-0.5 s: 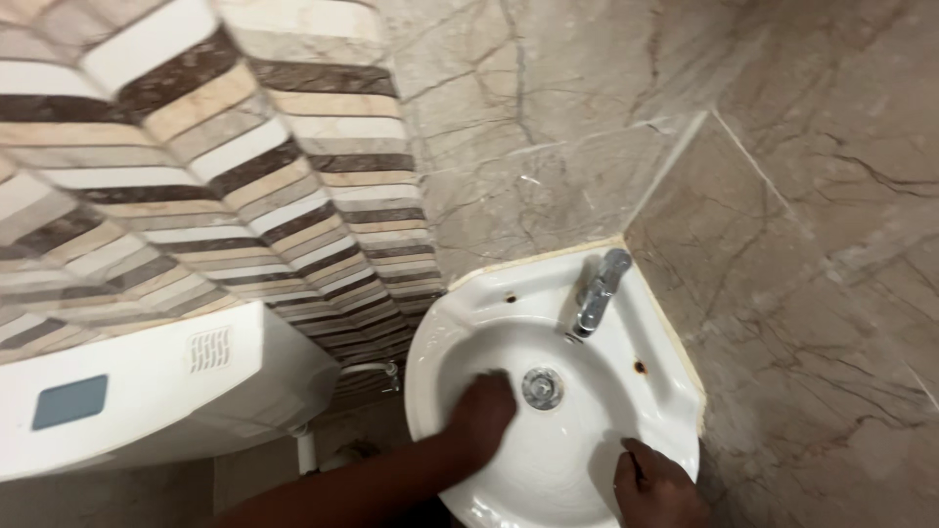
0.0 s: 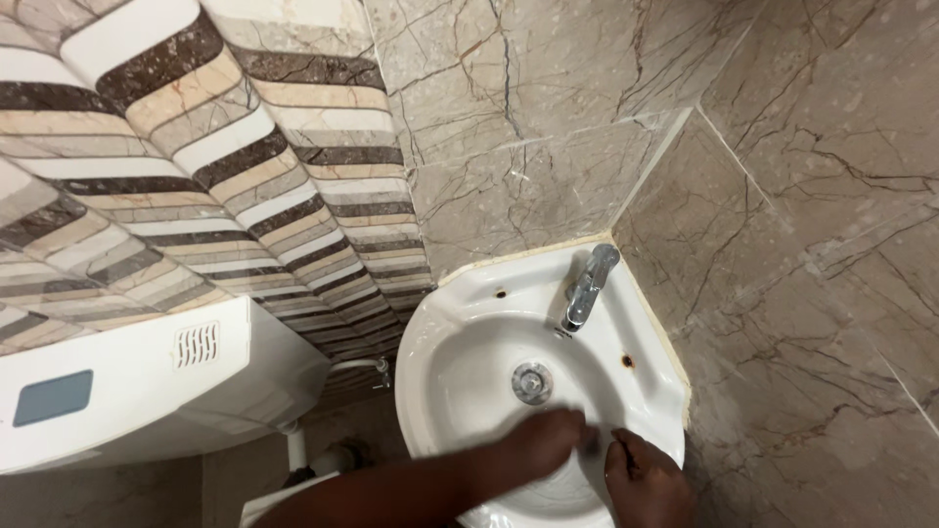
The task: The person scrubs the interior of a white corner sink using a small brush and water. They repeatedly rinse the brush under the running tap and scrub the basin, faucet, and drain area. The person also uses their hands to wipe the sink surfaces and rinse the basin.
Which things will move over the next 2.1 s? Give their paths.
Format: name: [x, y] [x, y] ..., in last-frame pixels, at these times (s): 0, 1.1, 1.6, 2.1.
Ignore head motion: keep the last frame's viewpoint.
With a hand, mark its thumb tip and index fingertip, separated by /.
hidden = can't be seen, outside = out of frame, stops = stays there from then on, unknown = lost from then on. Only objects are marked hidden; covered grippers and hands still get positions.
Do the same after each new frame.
small dark scrubbing brush: [588, 437] hidden hidden [565, 495]
left hand: [580, 443]/[585, 440] [471, 411]/[469, 409] [568, 411]/[568, 407] [548, 508]/[546, 499]

